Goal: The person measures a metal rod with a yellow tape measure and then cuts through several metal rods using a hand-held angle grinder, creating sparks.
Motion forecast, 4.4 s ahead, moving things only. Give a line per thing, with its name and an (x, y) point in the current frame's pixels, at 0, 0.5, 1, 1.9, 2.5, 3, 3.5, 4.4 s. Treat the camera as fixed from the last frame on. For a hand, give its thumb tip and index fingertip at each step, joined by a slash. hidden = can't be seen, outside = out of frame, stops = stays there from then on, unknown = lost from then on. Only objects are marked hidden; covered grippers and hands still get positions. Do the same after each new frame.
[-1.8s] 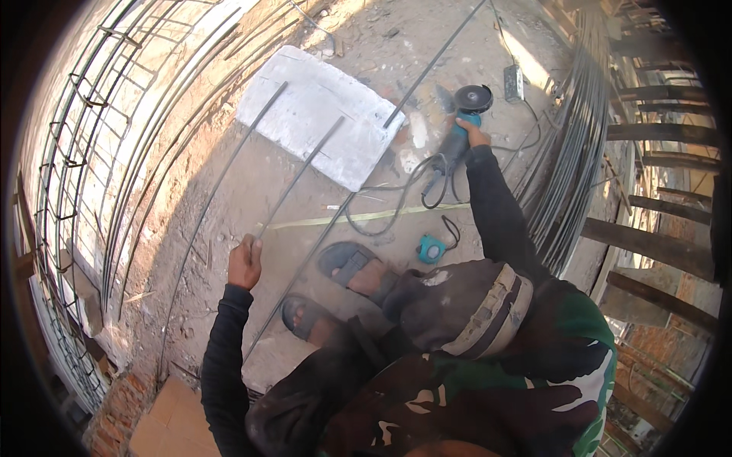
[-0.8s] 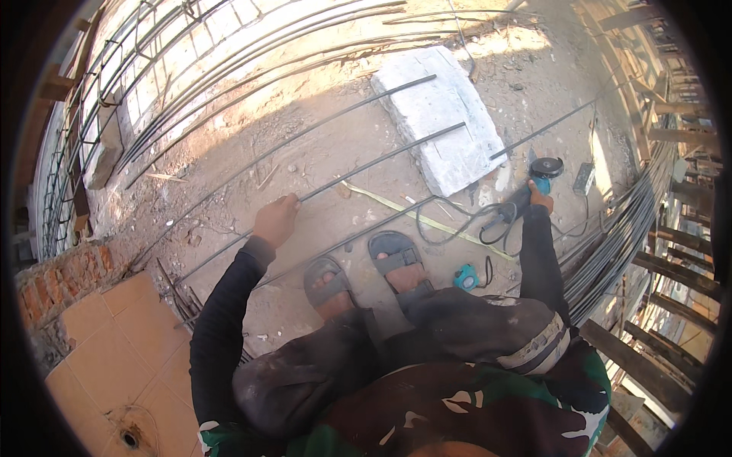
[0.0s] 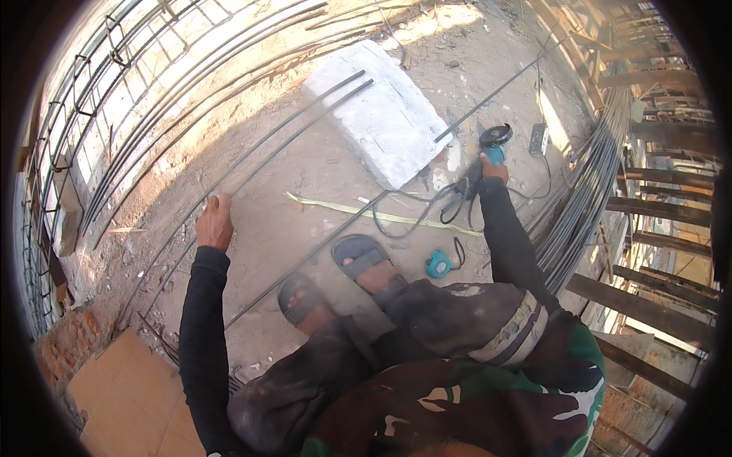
shorter steel rod: (231, 197) (238, 192) (223, 212) stops
long steel rod: (503, 87) (503, 87) (503, 87) (516, 80) (467, 100) (432, 129) (448, 135) (425, 179)
left hand: (221, 212)/(224, 200) (221, 214)/(217, 208) (225, 206)/(223, 191) (201, 228)/(185, 210) (254, 269)/(236, 248) (298, 252)/(291, 223) (309, 274)/(305, 260) (314, 302)/(313, 288)
right hand: (478, 153)/(495, 168) (473, 155)/(490, 168) (505, 146)/(520, 150) (487, 107)/(484, 104) (394, 162)/(394, 156) (308, 226)/(305, 220) (330, 241)/(329, 231) (288, 49)/(289, 42)

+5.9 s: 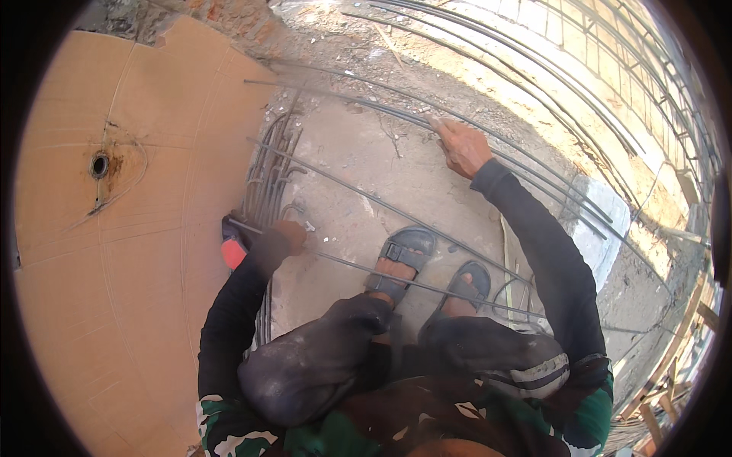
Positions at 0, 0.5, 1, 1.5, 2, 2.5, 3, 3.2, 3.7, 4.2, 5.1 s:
shorter steel rod: (440, 130) (440, 130) (440, 130) (440, 130) (444, 159) (441, 180) (424, 144) (423, 140) (436, 134) (438, 145) (437, 129)
long steel rod: (469, 299) (483, 303) (480, 305) (465, 306) stops
long steel rod: (492, 151) (549, 181) (526, 174) (489, 148) (489, 148) (489, 148) (489, 148) (489, 148) (501, 154) (522, 177) (495, 154)
left hand: (296, 252)/(293, 244) (337, 271)/(338, 260) (339, 269)/(339, 264) (398, 161)/(394, 164) (378, 138)/(382, 141) (355, 129)/(364, 131) (315, 97)/(325, 93) (316, 95)/(322, 91) (320, 87)/(321, 87) (314, 97)/(315, 96) (350, 91)/(354, 92)
right hand: (442, 141)/(431, 118) (497, 171)/(499, 149) (505, 171)/(500, 157) (511, 195)/(505, 174) (508, 200)/(518, 202) (543, 238)/(552, 240) (513, 193)/(519, 186) (514, 192)/(521, 185) (515, 174)/(520, 165) (504, 176)/(516, 171) (529, 177)/(538, 177)

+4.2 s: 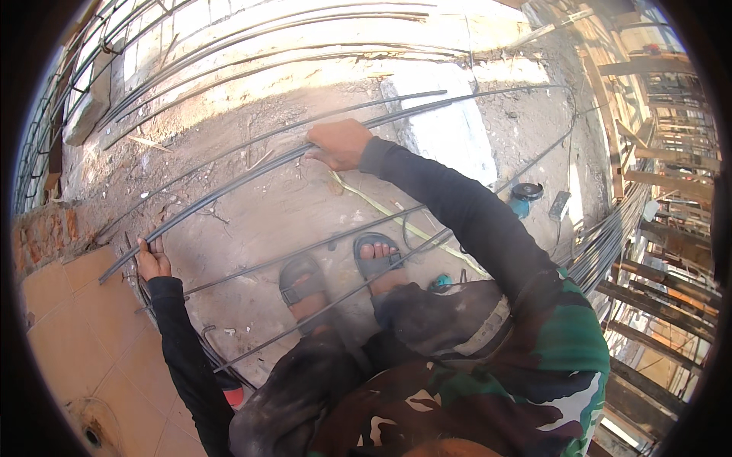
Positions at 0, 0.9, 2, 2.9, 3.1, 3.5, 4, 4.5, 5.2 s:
shorter steel rod: (254, 174) (233, 170) (225, 170) (252, 169) (243, 170) (248, 174) (263, 166) (275, 159) (274, 174)
long steel rod: (326, 139) (286, 147) (277, 148) (306, 142) (295, 141) (304, 143) (327, 133) (342, 129) (344, 146)
left hand: (140, 238)/(141, 234) (153, 210)/(158, 206) (136, 226)/(138, 220) (152, 227)/(155, 223) (152, 229)/(151, 233) (223, 194)/(207, 192) (254, 178)/(239, 171) (270, 165)/(254, 165) (274, 178)/(256, 178)
right hand: (309, 156)/(317, 140) (331, 135)/(341, 125) (307, 141)/(313, 129) (298, 144)/(309, 137) (294, 144)/(307, 141) (293, 147)/(305, 141) (286, 154)/(305, 147) (318, 148)/(339, 132) (323, 161)/(345, 146)

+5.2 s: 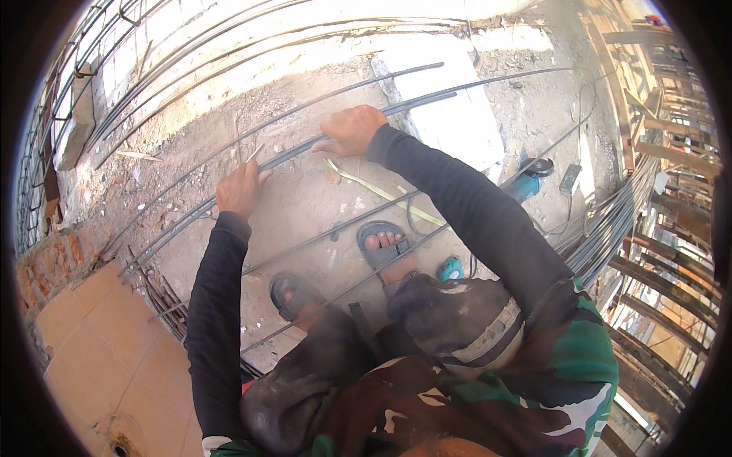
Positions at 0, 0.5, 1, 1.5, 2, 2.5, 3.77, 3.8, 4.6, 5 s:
shorter steel rod: (269, 167) (254, 174) (268, 160) (278, 155) (274, 160) (241, 180) (249, 174) (248, 175) (252, 170) (267, 160)
long steel rod: (337, 130) (321, 132) (330, 124) (342, 117) (343, 123) (304, 140) (306, 134) (306, 135) (313, 130) (337, 120)
right hand: (316, 149)/(338, 130) (311, 148)/(319, 128) outside/(306, 372) outside/(364, 393) (321, 146)/(309, 137) (342, 130)/(325, 127) (318, 128)/(327, 121) (319, 129)/(327, 121) (316, 131)/(325, 118) (306, 141)/(321, 127)

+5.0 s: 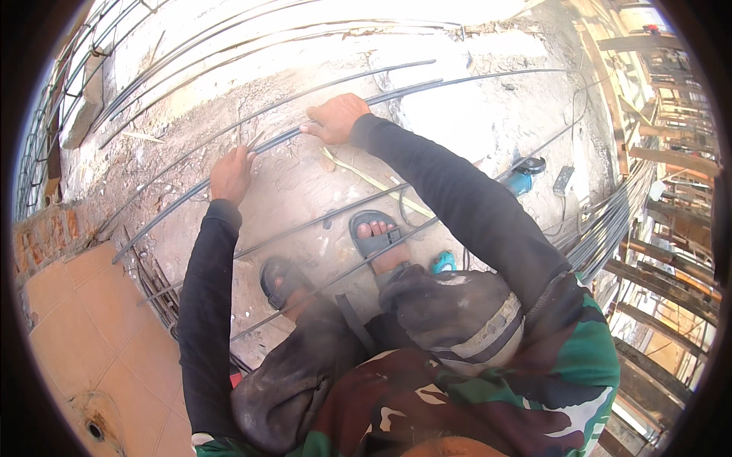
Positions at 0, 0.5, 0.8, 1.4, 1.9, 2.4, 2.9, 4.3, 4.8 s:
teal angle grinder: (519, 181) (519, 181) (519, 181) (516, 186) (555, 180) (480, 153) (480, 151) (470, 157) (469, 160)
shorter steel rod: (265, 147) (289, 134) (285, 134) (275, 140) (251, 156) (248, 155) (253, 157) (262, 149) (260, 152)
long steel rod: (334, 113) (360, 102) (365, 98) (346, 109) (314, 122) (313, 121) (320, 118) stops
left hand: (252, 154)/(245, 153) (280, 140)/(271, 138) (272, 142)/(262, 142) (279, 143)/(272, 140) (289, 140)/(278, 139) (292, 137)/(281, 137) (287, 140)/(277, 139) stops
right hand: (303, 130)/(319, 119) (307, 129)/(317, 112) (504, 157)/(506, 164) (509, 180)/(503, 179) (572, 180)/(551, 164) (511, 141)/(474, 119) (522, 139)/(475, 118) (508, 149)/(459, 129) (506, 147)/(459, 138)

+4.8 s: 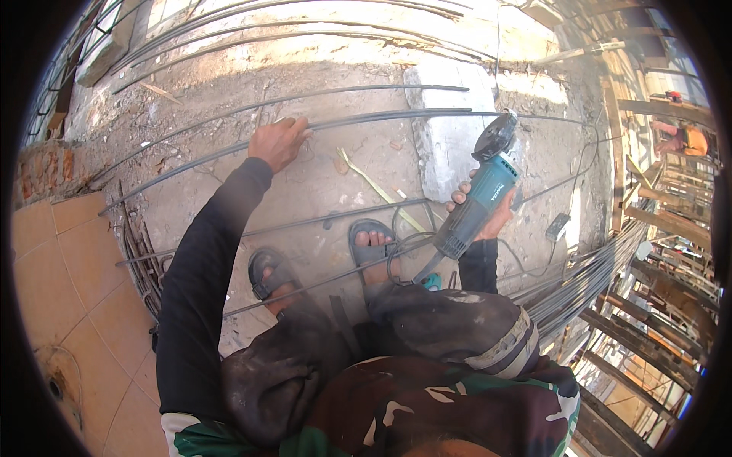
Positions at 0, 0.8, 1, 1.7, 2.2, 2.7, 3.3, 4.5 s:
teal angle grinder: (483, 194) (500, 188) (501, 198) (504, 195) (516, 147) (517, 141) (518, 139) (516, 146)
right hand: (518, 189)/(477, 171) (516, 189)/(496, 170) (518, 196)/(497, 181) (508, 186)/(505, 179) (507, 141)/(520, 123) (503, 137)/(519, 111) (505, 137)/(519, 112) (503, 154)/(515, 127)

